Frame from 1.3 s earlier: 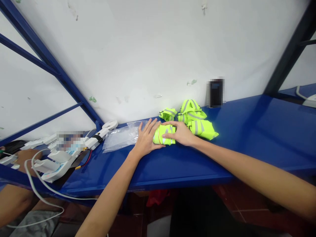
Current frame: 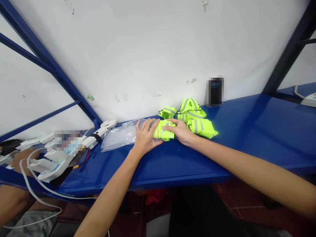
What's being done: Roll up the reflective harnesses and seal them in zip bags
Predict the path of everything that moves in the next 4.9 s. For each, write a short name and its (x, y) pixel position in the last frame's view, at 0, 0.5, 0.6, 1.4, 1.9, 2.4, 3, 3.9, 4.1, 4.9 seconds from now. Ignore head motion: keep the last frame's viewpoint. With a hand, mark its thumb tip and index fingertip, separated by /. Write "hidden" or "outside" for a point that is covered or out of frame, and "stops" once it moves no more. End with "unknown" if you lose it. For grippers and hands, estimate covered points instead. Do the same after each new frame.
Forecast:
neon yellow reflective harness: (163, 130) (162, 134) (162, 132) (163, 132) (162, 131) (162, 134) (145, 136) (151, 149) (152, 150) (154, 156)
clear zip bag: (134, 130) (135, 130) (135, 130) (139, 129) (143, 130) (145, 131) (148, 135) (154, 149) (153, 149) (158, 153)
left hand: (163, 139)/(159, 121) (166, 143)/(160, 122) (166, 143)/(161, 122) (168, 140)/(166, 121) (159, 137)/(163, 120) (167, 136)/(164, 120) (168, 145)/(174, 128) (162, 132)/(152, 138) (160, 131)/(157, 136) (161, 135)/(162, 139)
right hand: (162, 128)/(162, 122) (160, 135)/(158, 125) (160, 133)/(160, 124) (164, 127)/(165, 122) (163, 128)/(165, 124) (162, 128)/(162, 125) (167, 142)/(158, 140) (166, 131)/(164, 126) (166, 137)/(163, 133) (168, 136)/(162, 133)

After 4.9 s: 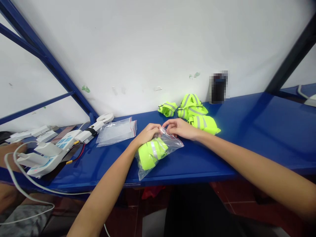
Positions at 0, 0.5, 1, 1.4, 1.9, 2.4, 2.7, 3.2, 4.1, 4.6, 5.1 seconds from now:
left hand: (161, 131)/(162, 135) (162, 132)/(163, 137) (163, 130)/(164, 137) (165, 129)/(164, 136) (164, 130)/(164, 135) (165, 130)/(161, 135) (166, 131)/(166, 135) (165, 130)/(165, 134) (163, 130)/(163, 133) (161, 129)/(159, 133) (158, 127)/(157, 130)
right hand: (168, 133)/(162, 129) (167, 135)/(163, 130) (167, 127)/(162, 127) (166, 130)/(163, 129) (167, 134)/(167, 137) (167, 133)/(167, 139) (166, 133)/(169, 138) (167, 134)/(168, 138) (170, 136)/(172, 141) (170, 136)/(175, 140) (171, 136)/(176, 137)

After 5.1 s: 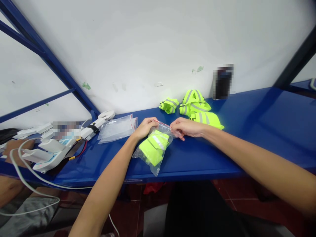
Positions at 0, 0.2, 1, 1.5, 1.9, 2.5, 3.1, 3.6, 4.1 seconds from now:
neon yellow reflective harness: (154, 147) (154, 146) (154, 144) (149, 145) (148, 137) (138, 121) (131, 111) stops
clear zip bag: (156, 144) (156, 143) (154, 142) (150, 143) (150, 134) (140, 119) (134, 109) stops
clear zip bag: (117, 128) (117, 128) (117, 128) (117, 128) (117, 128) (117, 128) (108, 128) (104, 118) (106, 126)
left hand: (159, 123)/(158, 126) (157, 122)/(157, 125) (169, 125)/(167, 127) (153, 121)/(142, 124) (129, 109)/(129, 117) (131, 123)/(129, 123) (131, 125)/(131, 127) (120, 116)/(120, 118) (142, 121)/(146, 118)
right hand: (172, 132)/(178, 133) (171, 130)/(176, 131) (168, 125)/(175, 129) (165, 126)/(175, 128) (165, 120)/(170, 121) unknown

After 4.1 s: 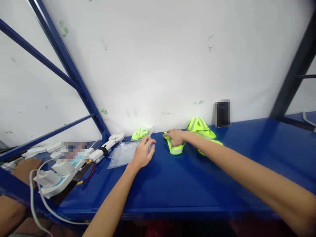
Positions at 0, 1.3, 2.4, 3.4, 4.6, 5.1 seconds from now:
neon yellow reflective harness: hidden (181, 172) (181, 181) (182, 182) stops
clear zip bag: (127, 152) (137, 160) stops
left hand: (154, 146)/(157, 143) (170, 151)/(174, 137) (168, 140)/(168, 138) (173, 144)/(172, 140) (172, 146)/(171, 142) (168, 143)/(169, 141)

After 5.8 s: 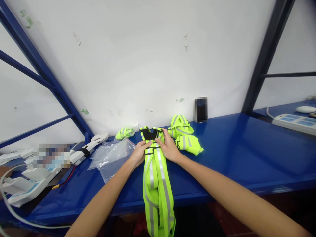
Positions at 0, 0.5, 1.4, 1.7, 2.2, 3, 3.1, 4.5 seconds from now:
neon yellow reflective harness: (157, 176) (158, 179) (159, 182) (159, 183) (159, 182) (154, 180) (155, 178) (147, 180)
left hand: (154, 142)/(155, 142) (155, 142)/(156, 141) (157, 147)/(157, 141) (155, 145)/(151, 135) (149, 139)/(151, 134) (153, 140)/(151, 136) (154, 141)/(152, 136) (152, 142)/(156, 139)
right hand: (157, 138)/(157, 130) (158, 140)/(153, 130) (162, 140)/(155, 135) (155, 139)/(153, 139) (154, 145)/(157, 130) (155, 142)/(156, 130) (157, 140)/(158, 128) (156, 143)/(153, 132)

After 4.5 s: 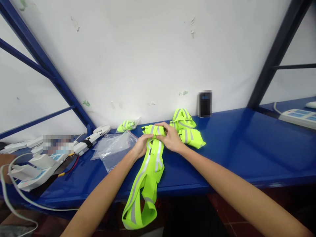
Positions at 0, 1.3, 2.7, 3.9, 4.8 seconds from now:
neon yellow reflective harness: (148, 171) (155, 166) (151, 149) (155, 138) (155, 136)
left hand: (154, 135)/(157, 132) (163, 145)/(163, 138) (158, 140)/(159, 137) (156, 136)/(155, 131) (156, 135)/(153, 131)
right hand: (157, 136)/(155, 125) (163, 137)/(158, 137) (158, 135)/(154, 125) (158, 134)/(162, 123) (163, 139)/(156, 127)

